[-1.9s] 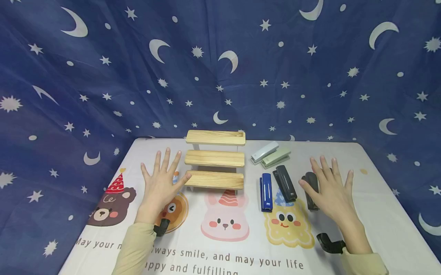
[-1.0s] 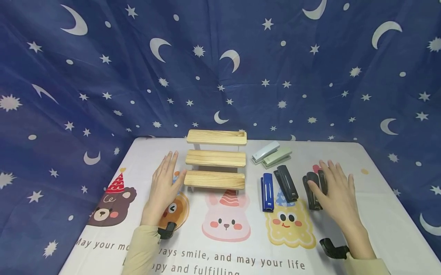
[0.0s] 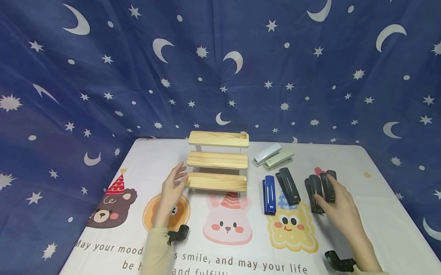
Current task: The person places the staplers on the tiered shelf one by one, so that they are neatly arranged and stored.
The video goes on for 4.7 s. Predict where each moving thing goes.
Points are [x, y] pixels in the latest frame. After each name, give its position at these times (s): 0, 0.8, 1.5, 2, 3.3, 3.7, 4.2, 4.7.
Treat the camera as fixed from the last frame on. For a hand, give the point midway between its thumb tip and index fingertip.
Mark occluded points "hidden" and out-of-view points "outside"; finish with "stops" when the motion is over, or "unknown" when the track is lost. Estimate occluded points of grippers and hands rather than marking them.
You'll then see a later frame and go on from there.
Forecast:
rounded black stapler: [315, 192] [315, 192] [315, 191] [315, 190] [291, 156] [274, 144] [253, 135] [231, 129]
left hand: [185, 169] [189, 175] stops
right hand: [321, 184] [319, 190] [317, 192] [319, 192] [296, 154] [278, 143] [256, 134] [235, 128]

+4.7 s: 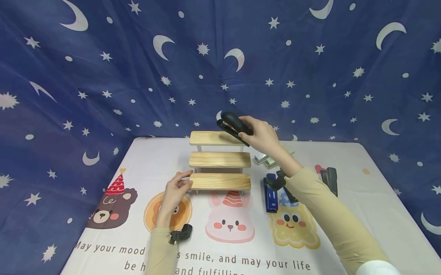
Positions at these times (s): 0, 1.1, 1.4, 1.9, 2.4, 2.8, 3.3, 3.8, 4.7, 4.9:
rounded black stapler: [234, 127] [203, 129] [201, 131] [203, 132] stops
right hand: [238, 126] [205, 127] [202, 128] [203, 129] [203, 130] [205, 132] [209, 129] [227, 128] [285, 143] [298, 149]

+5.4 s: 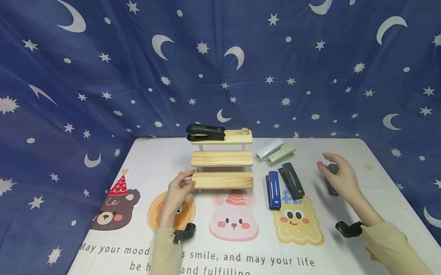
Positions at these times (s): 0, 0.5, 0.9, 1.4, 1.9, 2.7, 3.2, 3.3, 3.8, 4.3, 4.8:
small black stapler: [332, 177] [332, 177] [332, 178] [332, 178] [332, 177] [333, 170] [316, 153] [312, 151] [291, 139] [267, 130] [249, 129]
right hand: [321, 160] [336, 170] [335, 176] [335, 177] [336, 179] [339, 169] [323, 151] [319, 148] [297, 136] [272, 128] [251, 126]

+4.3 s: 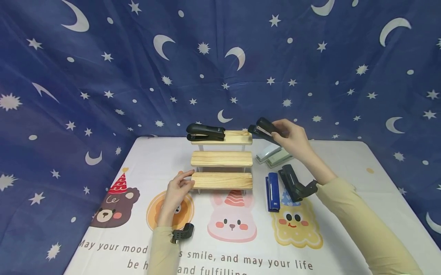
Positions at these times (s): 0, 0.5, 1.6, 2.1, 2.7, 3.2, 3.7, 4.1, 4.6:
small black stapler: [266, 131] [248, 129] [241, 133] stops
right hand: [272, 130] [251, 127] [242, 129] [242, 129] [258, 127] [279, 142] [293, 161] [293, 174] [292, 179]

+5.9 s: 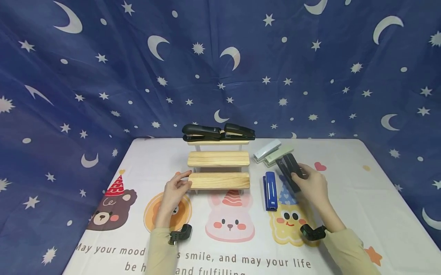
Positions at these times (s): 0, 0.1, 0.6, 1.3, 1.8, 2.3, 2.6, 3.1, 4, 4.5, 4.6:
long glossy black stapler: [290, 173] [288, 170] [278, 161] [255, 155] [236, 152] [212, 151] [204, 151] [200, 154] stops
right hand: [295, 168] [293, 167] [283, 158] [259, 151] [239, 148] [214, 147] [204, 148] [197, 149] [196, 151] [201, 152] [203, 152]

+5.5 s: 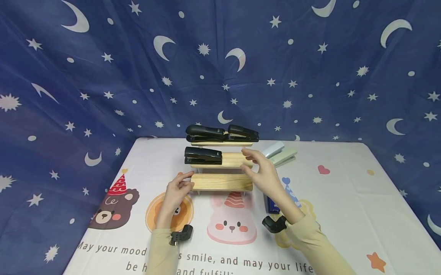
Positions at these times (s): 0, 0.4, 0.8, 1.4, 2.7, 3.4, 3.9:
blue stapler: [272, 204] [272, 204] [272, 204] [273, 192] [272, 191] [273, 176] [268, 163]
right hand: [241, 159] [261, 168] [273, 180] [273, 189] [277, 187] [278, 172] [274, 159]

